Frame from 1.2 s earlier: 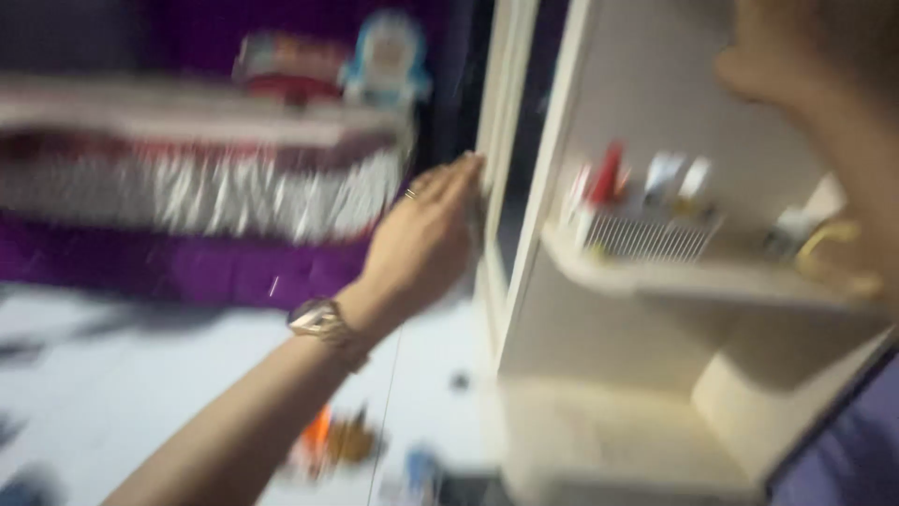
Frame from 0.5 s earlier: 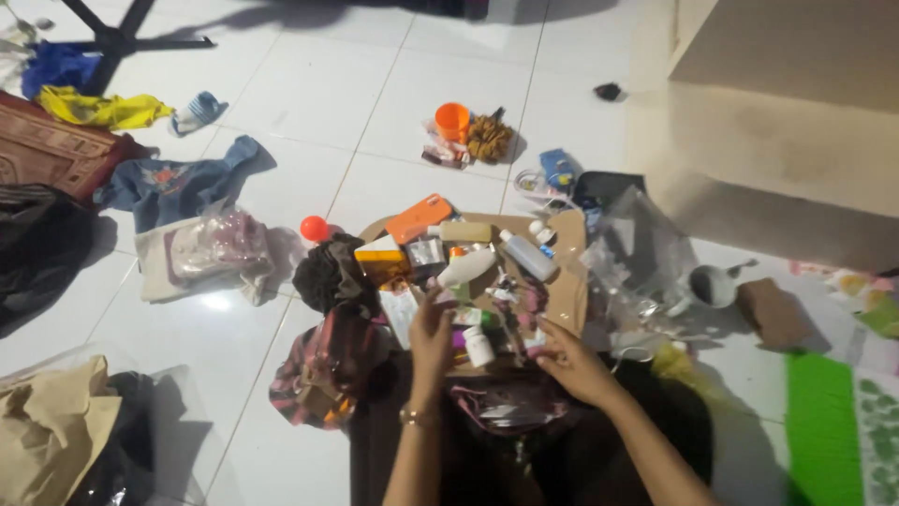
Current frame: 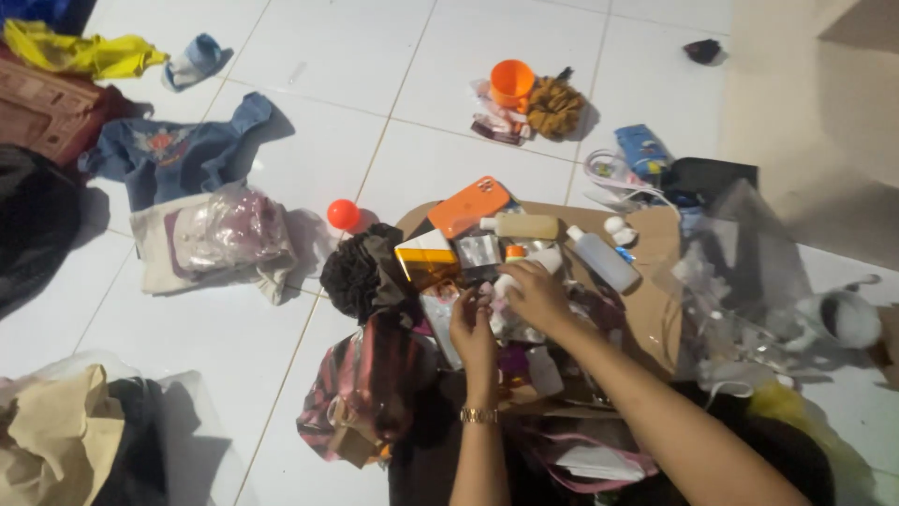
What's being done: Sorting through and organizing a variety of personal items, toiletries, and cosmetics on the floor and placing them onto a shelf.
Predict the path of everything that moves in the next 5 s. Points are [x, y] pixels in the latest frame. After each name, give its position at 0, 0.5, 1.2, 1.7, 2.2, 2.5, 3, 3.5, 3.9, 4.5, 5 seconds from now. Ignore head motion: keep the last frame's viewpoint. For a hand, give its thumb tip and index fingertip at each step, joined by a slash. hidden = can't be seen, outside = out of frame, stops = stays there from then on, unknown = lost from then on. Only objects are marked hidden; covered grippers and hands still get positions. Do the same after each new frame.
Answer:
silver foil blister pack: [478, 250] [496, 241] [546, 316] [543, 351] [528, 336] [527, 334] [535, 332] [532, 353] [536, 362] [556, 406] [556, 406]
coiled white cable: [608, 170] [608, 170] [608, 170] [608, 170] [608, 170] [603, 171] [647, 205] [613, 254] [588, 289] stops
small clear plastic bag with label: hidden hidden hidden hidden hidden [616, 186] [652, 223] [694, 281] [674, 314] [565, 351] [570, 349]
blue printed packet: [642, 149] [642, 149] [642, 149] [642, 149] [642, 149] [646, 142] [631, 164] stops
left hand: [483, 305]/[475, 287] [471, 299]/[467, 282] [525, 314]/[522, 308] [524, 320]/[533, 319] [479, 305]/[488, 297] [490, 310]/[488, 293] [510, 324]/[494, 290] [503, 331]/[494, 299] [502, 329]/[505, 301] [547, 350]/[555, 345] [557, 355]/[560, 350]
right hand: [508, 290]/[500, 268] [508, 253]/[505, 245] [563, 315]/[566, 291] [547, 345]/[548, 328] [604, 198]/[601, 191] [607, 202]/[607, 203] [680, 224]/[664, 219] [720, 289]/[730, 275] [708, 316]/[700, 299] [612, 368]/[600, 372] [574, 351]/[588, 311]

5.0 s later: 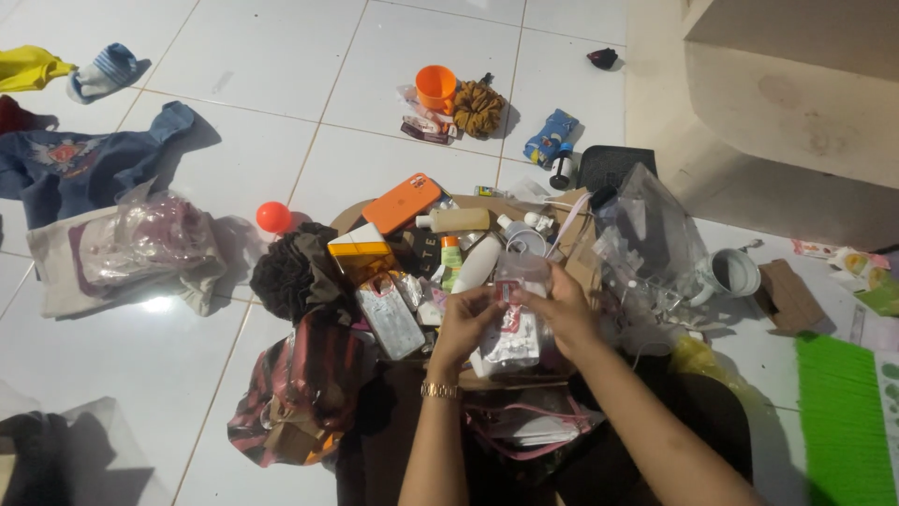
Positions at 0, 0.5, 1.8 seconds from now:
small clear plastic bag with label: [515, 295] [517, 299] [494, 294]
left hand: [504, 304]/[507, 300] [507, 306]/[509, 300] [488, 305]/[485, 278]
right hand: [518, 294]/[528, 259] [517, 295]/[521, 272] [496, 313]/[493, 307]

